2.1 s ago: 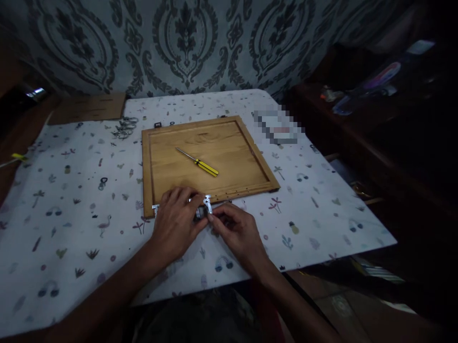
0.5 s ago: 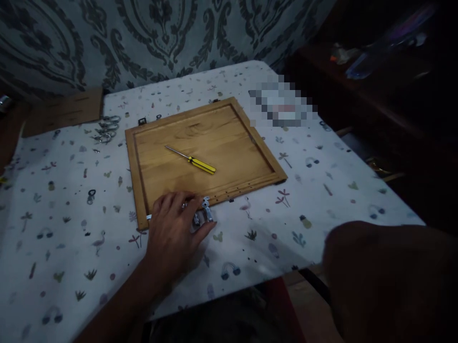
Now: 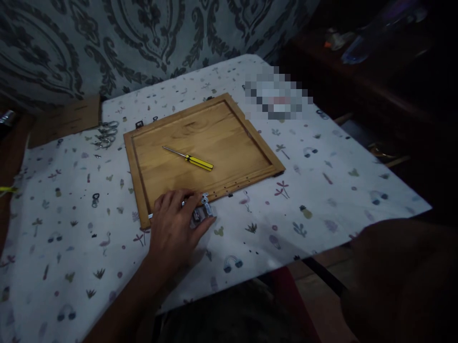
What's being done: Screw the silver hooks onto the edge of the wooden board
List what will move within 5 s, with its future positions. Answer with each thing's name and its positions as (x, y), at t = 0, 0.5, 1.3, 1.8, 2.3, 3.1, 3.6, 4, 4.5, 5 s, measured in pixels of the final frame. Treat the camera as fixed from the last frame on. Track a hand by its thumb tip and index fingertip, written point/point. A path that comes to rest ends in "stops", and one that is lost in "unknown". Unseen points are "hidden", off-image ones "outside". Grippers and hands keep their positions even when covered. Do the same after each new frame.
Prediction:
yellow-handled screwdriver: (191, 159) (191, 159) (192, 160) (235, 158) (227, 183) (222, 192) (221, 194) (215, 193) (211, 191) (215, 195)
left hand: (209, 213)/(202, 196) (209, 213)/(202, 197) (211, 214)/(202, 197) (210, 213)/(202, 197) (211, 214)/(202, 197) (211, 213)/(203, 198) (210, 215)/(202, 198) (199, 218)/(193, 200) (101, 189)/(107, 175) (103, 165)/(95, 157)

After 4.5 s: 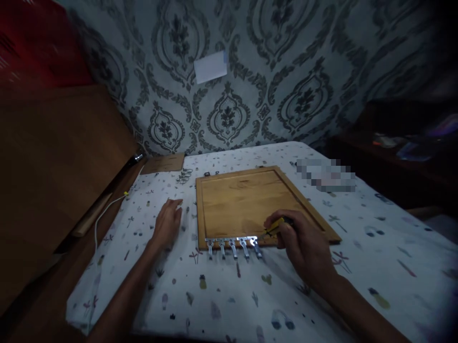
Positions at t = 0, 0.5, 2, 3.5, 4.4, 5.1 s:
yellow-handled screwdriver: (270, 228) (274, 231) (280, 236) (283, 236) (285, 237) (281, 234)
left hand: (179, 208)/(183, 200) (178, 193)/(174, 187) (203, 206)/(203, 208) (254, 237)/(253, 240) (244, 231)/(249, 234) (174, 189)/(177, 186)
right hand: (277, 220)/(269, 223) (280, 223)/(270, 226) (288, 229)/(277, 227) (292, 232)/(278, 228) (293, 232)/(278, 229) (291, 228)/(278, 229)

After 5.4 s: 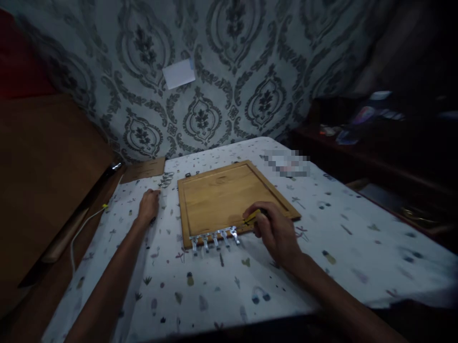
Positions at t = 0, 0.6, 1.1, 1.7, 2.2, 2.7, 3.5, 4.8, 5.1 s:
left hand: (163, 196)/(160, 191) (157, 197)/(159, 198) (209, 218)/(207, 214) (231, 231)/(233, 233) (231, 232)/(234, 234) (231, 232)/(234, 234) (229, 232)/(232, 236) (227, 250)/(229, 248) (230, 248)/(231, 245)

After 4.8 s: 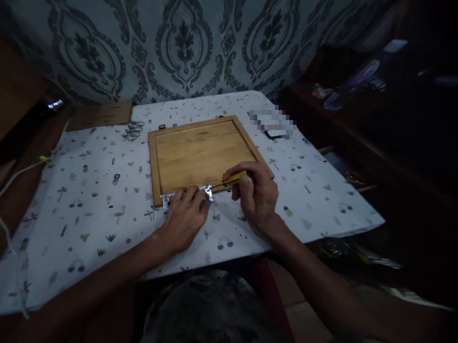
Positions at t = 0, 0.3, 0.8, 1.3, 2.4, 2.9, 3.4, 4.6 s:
left hand: (201, 207)/(203, 205) (204, 205)/(206, 202) (205, 201)/(208, 205) (204, 189)/(206, 192) (206, 187)/(204, 191) (211, 209)/(208, 197) (205, 207)/(207, 198) (206, 203)/(208, 198)

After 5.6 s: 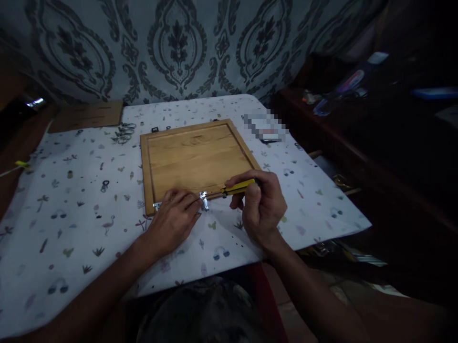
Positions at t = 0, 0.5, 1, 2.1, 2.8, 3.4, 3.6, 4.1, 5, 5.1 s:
yellow-handled screwdriver: (235, 188) (226, 182) (205, 179) (203, 174) (211, 176) (215, 179) (214, 176) (213, 179) (209, 185) (208, 184)
right hand: (247, 183)/(238, 179) (232, 176)/(227, 175) (198, 159)/(195, 163) (194, 162)/(187, 153) (197, 168)/(199, 161) (201, 175)/(207, 164) (206, 169)/(199, 155) (207, 173)/(206, 157) (203, 177)/(215, 169) (206, 175)/(208, 161)

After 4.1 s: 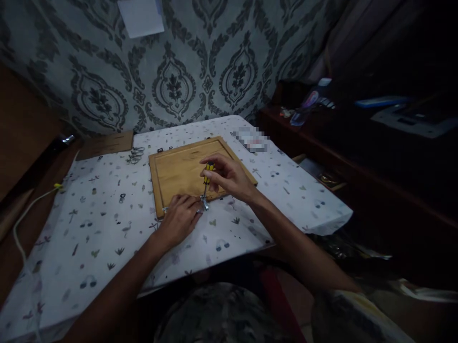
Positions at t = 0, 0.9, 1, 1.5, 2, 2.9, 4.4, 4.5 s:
right hand: (201, 173)/(201, 165) (199, 177)/(208, 172) (201, 175)/(203, 167) (202, 169)/(211, 166) (202, 168)/(210, 165) (195, 174)/(204, 168) (200, 173)/(200, 169) (196, 175)/(206, 171)

